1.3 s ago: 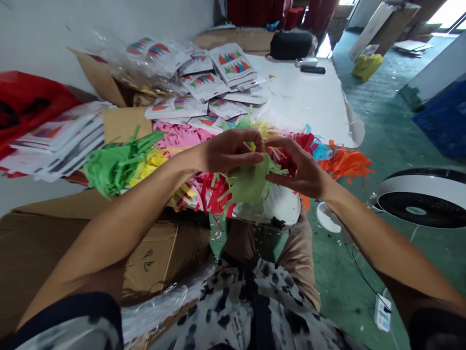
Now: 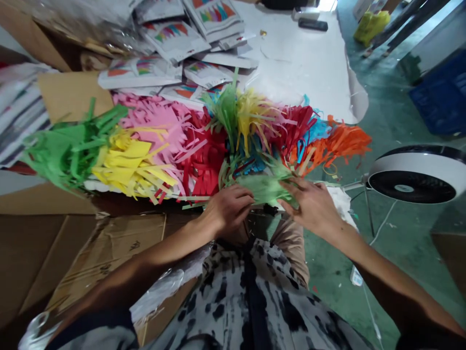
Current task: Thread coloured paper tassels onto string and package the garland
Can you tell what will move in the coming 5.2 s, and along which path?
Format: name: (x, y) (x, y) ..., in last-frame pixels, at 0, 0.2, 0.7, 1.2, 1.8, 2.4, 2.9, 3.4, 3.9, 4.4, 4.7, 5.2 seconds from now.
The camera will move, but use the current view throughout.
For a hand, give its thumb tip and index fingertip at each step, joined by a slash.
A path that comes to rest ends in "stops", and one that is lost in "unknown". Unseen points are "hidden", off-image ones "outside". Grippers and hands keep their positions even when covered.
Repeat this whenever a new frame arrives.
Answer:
green fringed paper tassel: (264, 188) (265, 187) (261, 186) (257, 185) (256, 186) (266, 179) (262, 187) (265, 183) (262, 181) (265, 196) (265, 197) (265, 193)
left hand: (252, 206)/(256, 205) (251, 203)/(255, 205) (246, 194)/(245, 197) (241, 187)/(237, 192) (244, 185)/(245, 180) (246, 199)/(260, 196) (248, 193)/(248, 191) (263, 199)/(260, 193) (263, 195)/(257, 193) (250, 205)/(256, 202) (251, 194)/(246, 197) (254, 194)/(257, 187)
right hand: (282, 200)/(280, 186) (285, 202)/(286, 184) (278, 192)/(284, 199) (271, 183)/(280, 188) (268, 178)/(278, 181) (274, 201)/(267, 191) (273, 192)/(267, 195) (276, 189)/(270, 193) (272, 188)/(265, 190) (281, 208)/(274, 205) (281, 196)/(283, 197) (278, 192)/(277, 192)

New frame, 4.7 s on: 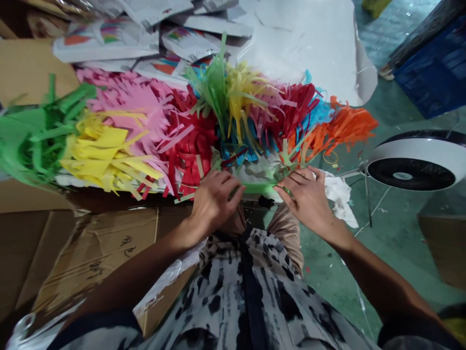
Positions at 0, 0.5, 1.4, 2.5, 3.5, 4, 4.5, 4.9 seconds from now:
green fringed paper tassel: (259, 190) (259, 186) (250, 187) (278, 189) (262, 191) (259, 191) (258, 190) (266, 191)
left hand: (244, 187)/(239, 190) (248, 186)/(251, 179) (231, 197)/(236, 197) (251, 194)/(256, 193) (245, 187)/(241, 191) (244, 185)/(238, 186) unknown
right hand: (277, 187)/(279, 189) (274, 184)/(273, 183) (273, 191)/(269, 192) (325, 185)/(313, 160) (279, 191)/(281, 194) (278, 190)/(281, 189) (285, 199)/(274, 195) (276, 195)/(275, 195)

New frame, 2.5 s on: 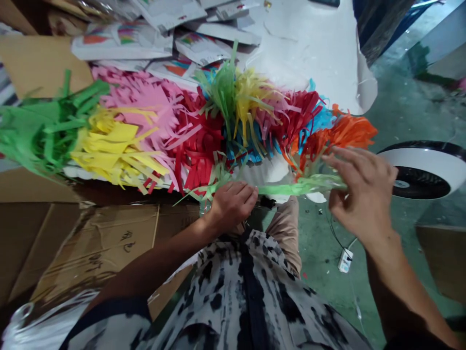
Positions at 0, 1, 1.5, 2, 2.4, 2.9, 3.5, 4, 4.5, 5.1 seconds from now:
green fringed paper tassel: (280, 190) (264, 191) (261, 191) (260, 190) (268, 191) (261, 190) (263, 202) (266, 212) (259, 253) (261, 218)
left hand: (254, 193)/(258, 192) (248, 187)/(244, 190) (247, 184)/(241, 186) unknown
right hand: (325, 187)/(315, 162) (280, 192)/(283, 195) (279, 191)/(282, 190) (286, 199)/(276, 195) (278, 196)/(276, 196) (274, 188)/(276, 190) (272, 207)/(262, 200) (277, 213)/(264, 214) (295, 215)/(287, 214) (277, 211)/(271, 207)

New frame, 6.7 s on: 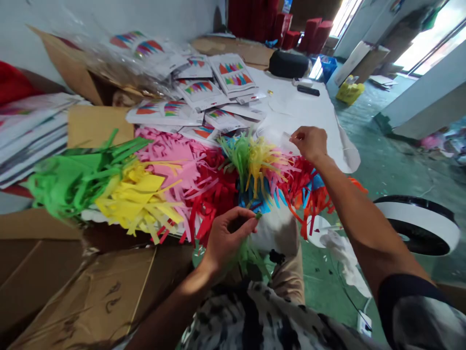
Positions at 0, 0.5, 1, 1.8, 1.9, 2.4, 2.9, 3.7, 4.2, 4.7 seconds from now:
green fringed paper tassel: (246, 258) (251, 253) (254, 256) (256, 260) (255, 258) (264, 260) (279, 265) (236, 145) (235, 151) (235, 151)
left hand: (260, 219)/(255, 221) (269, 243)/(268, 242) (286, 264)/(285, 266) (288, 274)/(284, 266) (286, 273)/(281, 256) (291, 270)/(289, 264) (288, 274)/(275, 288) (230, 286)/(230, 302) (247, 317)/(246, 322) outside
right hand: (292, 139)/(292, 137) (283, 242)/(279, 240) (299, 262)/(295, 261) (296, 269)/(293, 272) (296, 265)/(293, 266) (297, 267)/(297, 272) (307, 267)/(297, 265) (237, 189)/(229, 183) (313, 275)/(311, 267) (239, 308)/(238, 306)

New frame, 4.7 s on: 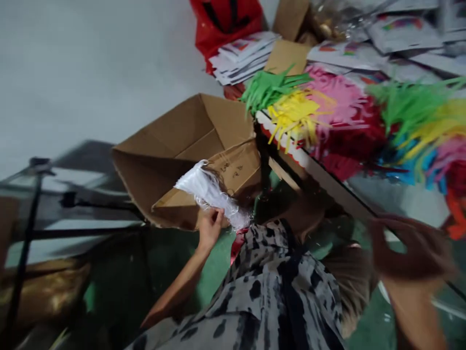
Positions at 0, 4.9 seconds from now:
white string: (216, 212) (364, 266)
left hand: (226, 210)/(226, 216) (359, 267)/(357, 267)
right hand: (344, 217)/(345, 215) (359, 230)/(350, 239)

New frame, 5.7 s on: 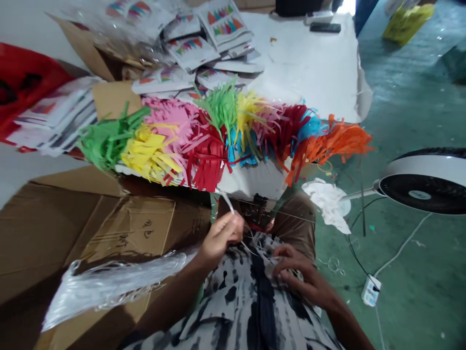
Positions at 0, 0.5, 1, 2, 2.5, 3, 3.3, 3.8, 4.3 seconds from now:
orange paper tassel: (347, 139) (347, 139) (351, 137) (366, 195) (381, 256) (331, 228) (309, 215) (295, 216) (293, 209)
white string: (242, 241) (328, 217) (287, 165) (350, 232) (335, 189) (298, 159) (297, 154) (290, 155) (289, 153)
left hand: (238, 214)/(237, 233) (317, 224)/(312, 237) (328, 157)/(324, 156) (323, 153)/(339, 143) (336, 216)/(344, 200) (331, 173)/(337, 180) (324, 175)/(319, 180) (302, 169)/(304, 175) (299, 170)/(296, 173)
right hand: (282, 267)/(278, 269) (342, 208)/(322, 218) (345, 156)/(335, 154) unknown

